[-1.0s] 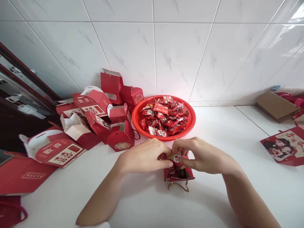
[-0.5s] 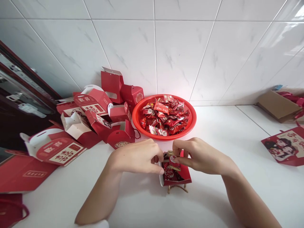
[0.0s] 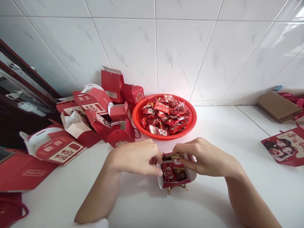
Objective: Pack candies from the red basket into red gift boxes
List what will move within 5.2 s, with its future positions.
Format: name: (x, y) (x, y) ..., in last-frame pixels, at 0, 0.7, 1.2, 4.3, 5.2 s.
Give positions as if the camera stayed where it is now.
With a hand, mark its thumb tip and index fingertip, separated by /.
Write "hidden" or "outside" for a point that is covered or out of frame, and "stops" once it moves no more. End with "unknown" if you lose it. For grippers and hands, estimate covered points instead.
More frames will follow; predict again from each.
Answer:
red gift box with tan rope handle: (176, 174) (176, 173) (175, 171) (164, 166) (165, 165)
left hand: (163, 173)/(158, 173) (165, 172)/(158, 177) (167, 169)/(158, 175) (151, 156)/(159, 156) unknown
right hand: (181, 160)/(178, 163) (189, 168)/(188, 178) (190, 166)/(194, 176) (181, 159)/(177, 165) (180, 156)/(182, 160)

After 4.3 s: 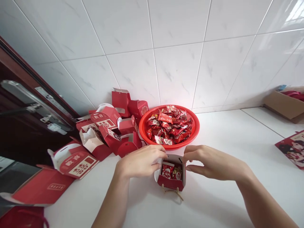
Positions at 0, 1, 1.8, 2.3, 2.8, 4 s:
red gift box with tan rope handle: (171, 175) (172, 173) (172, 174) (170, 174) (172, 176) (209, 160)
right hand: (187, 166)/(184, 173) (187, 164)/(189, 168) (183, 176)/(182, 180) (182, 176)/(178, 179) (187, 178)/(181, 181) (211, 159)/(206, 147)

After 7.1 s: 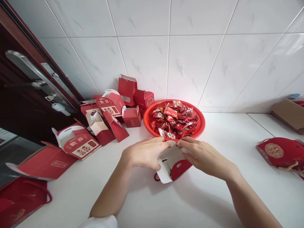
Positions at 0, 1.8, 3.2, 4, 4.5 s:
left hand: (159, 167)/(174, 151) (170, 158)/(178, 150) (175, 125)/(174, 116) (179, 122)/(177, 125) (178, 119)/(177, 120)
right hand: (185, 151)/(181, 155) (192, 149)/(183, 139) (183, 123)/(180, 119) (176, 130)/(180, 130) (179, 126)/(181, 124)

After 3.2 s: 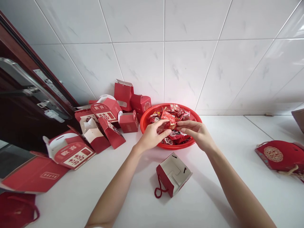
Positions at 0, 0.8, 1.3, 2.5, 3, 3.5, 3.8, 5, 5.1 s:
bunch of red wrapped candies: (170, 125) (170, 130) (170, 126) (159, 126) (159, 126) (159, 126) (160, 127) (166, 126) (167, 126)
left hand: (172, 130)/(171, 121) (176, 128)/(174, 131) (174, 125)/(174, 126) (163, 123)/(162, 122) (163, 121)/(160, 121) (161, 120)/(158, 120) (162, 122)/(161, 121) (166, 129)/(166, 126) (165, 130)/(166, 125)
right hand: (180, 129)/(177, 125) (173, 137)/(177, 137) (176, 132)/(178, 130) (185, 127)/(179, 128) (175, 139)/(171, 146) (173, 141)/(170, 143) (175, 130)/(175, 128) (174, 128)/(178, 127) (175, 128)/(179, 127)

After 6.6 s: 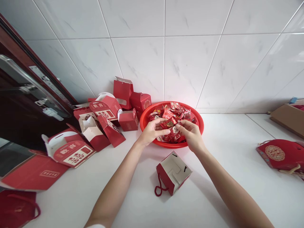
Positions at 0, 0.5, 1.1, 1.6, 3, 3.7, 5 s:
bunch of red wrapped candies: (170, 125) (168, 122) (168, 122) (167, 122) (166, 120) (166, 120) (163, 119)
left hand: (171, 134)/(169, 121) (166, 124)/(164, 116) (166, 124)/(164, 116) (164, 122)/(162, 116) (164, 121)/(160, 114) (163, 121)/(161, 114) (164, 118)/(160, 112)
right hand: (175, 124)/(177, 127) (178, 133)/(176, 129) (178, 136)/(175, 136) (181, 120)/(185, 125) (188, 128)/(179, 124) (173, 138)/(171, 141) (169, 126)/(165, 125)

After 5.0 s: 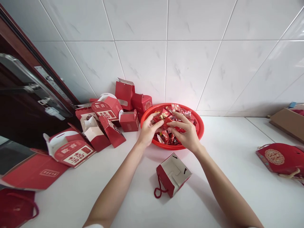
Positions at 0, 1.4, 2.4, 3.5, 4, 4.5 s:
bunch of red wrapped candies: (164, 120) (161, 117) (162, 118) (170, 124) (182, 147) (184, 170)
left hand: (165, 120)/(161, 113) (161, 119)/(154, 109) (162, 120)/(154, 109) (172, 127)/(166, 113) (170, 149)/(174, 138) (172, 173)/(173, 180)
right hand: (170, 127)/(165, 127) (174, 134)/(170, 135) (185, 121)/(187, 113) (177, 132)/(177, 124) (194, 150)/(185, 140) (197, 173)/(185, 169)

